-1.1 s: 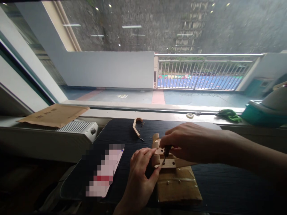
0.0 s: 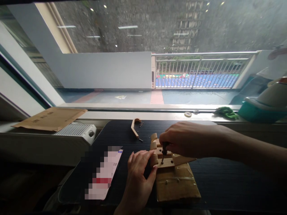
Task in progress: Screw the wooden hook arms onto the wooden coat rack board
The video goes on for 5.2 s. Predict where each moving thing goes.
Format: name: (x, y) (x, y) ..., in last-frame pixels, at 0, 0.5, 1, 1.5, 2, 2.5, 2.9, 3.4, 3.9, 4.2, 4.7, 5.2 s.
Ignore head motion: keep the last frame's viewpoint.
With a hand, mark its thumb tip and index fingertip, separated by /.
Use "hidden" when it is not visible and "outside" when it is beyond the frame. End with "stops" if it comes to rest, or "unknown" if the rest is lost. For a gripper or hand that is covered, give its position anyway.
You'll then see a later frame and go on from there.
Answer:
left hand: (151, 166)/(155, 153) (150, 165)/(154, 155) (150, 166)/(154, 156) (150, 166)/(154, 156) (150, 166)/(154, 156) (150, 166)/(152, 154) (153, 191)/(157, 177) (168, 193)/(164, 165) (168, 190)/(165, 162) (168, 191)/(168, 165) (168, 191)/(166, 164) (168, 191)/(163, 162)
right hand: (172, 147)/(173, 152) (168, 150)/(170, 156) (171, 151)/(171, 157) (170, 152)/(167, 156) (168, 155)/(166, 155) (167, 153)/(172, 157) (168, 153)/(171, 157) (167, 153)/(171, 158) (171, 151)/(170, 155) (172, 151)/(172, 156) (170, 152)/(170, 157) (172, 151)/(170, 156)

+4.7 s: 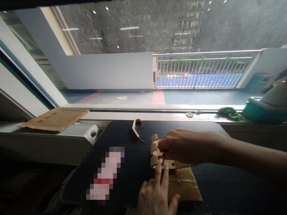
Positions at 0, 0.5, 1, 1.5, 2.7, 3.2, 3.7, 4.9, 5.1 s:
right hand: (170, 154)/(170, 159) (173, 153)/(171, 158) (172, 153)/(167, 154) (170, 152)/(171, 156) (170, 151)/(169, 155) (174, 150)/(170, 158) (172, 151)/(170, 156) (172, 150)/(169, 155) (169, 150)/(169, 153)

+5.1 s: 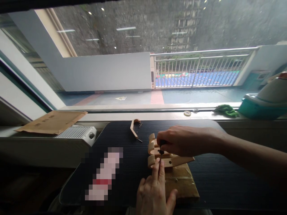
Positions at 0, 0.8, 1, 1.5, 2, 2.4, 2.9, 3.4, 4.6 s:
small black screwdriver: (162, 148) (161, 151) (161, 151) (161, 152) (161, 153) (162, 153) (163, 151) (162, 153) (190, 152)
left hand: (167, 189)/(162, 162) (167, 189)/(162, 162) (167, 188)/(162, 162) (167, 188)/(162, 163) (167, 188)/(162, 162) (167, 188)/(162, 162) (167, 188)/(163, 162) (167, 188)/(162, 162) (156, 170)/(161, 155)
right hand: (165, 148)/(165, 151) (163, 151)/(163, 155) (165, 152)/(165, 158) (165, 153)/(164, 155) (160, 150)/(164, 156) (168, 153)/(167, 160) (168, 154)/(166, 159) (161, 151)/(163, 155) (199, 152)/(194, 149)

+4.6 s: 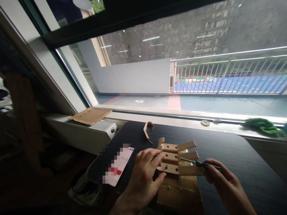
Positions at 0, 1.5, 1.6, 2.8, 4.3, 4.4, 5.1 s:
small black screwdriver: (200, 164) (177, 158) (173, 158) (164, 155) (164, 156) (163, 156) (167, 155)
left hand: (160, 172)/(166, 158) (154, 167)/(156, 161) (153, 167)/(156, 161) (170, 196)/(169, 168) stops
right hand: (210, 167)/(205, 162) (180, 155)/(180, 159) (175, 152)/(176, 157) (168, 156)/(168, 161) (170, 153)/(170, 158) (169, 154)/(169, 157) (174, 156)/(172, 160)

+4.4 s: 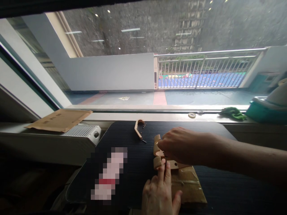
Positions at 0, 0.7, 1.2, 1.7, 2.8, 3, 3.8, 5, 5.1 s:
right hand: (170, 152)/(171, 155) (176, 154)/(175, 158) (175, 154)/(172, 155) (175, 152)/(174, 159) (174, 153)/(174, 159) (170, 152)/(172, 159) (173, 152)/(171, 155) (178, 151)/(174, 157) (177, 151)/(174, 157)

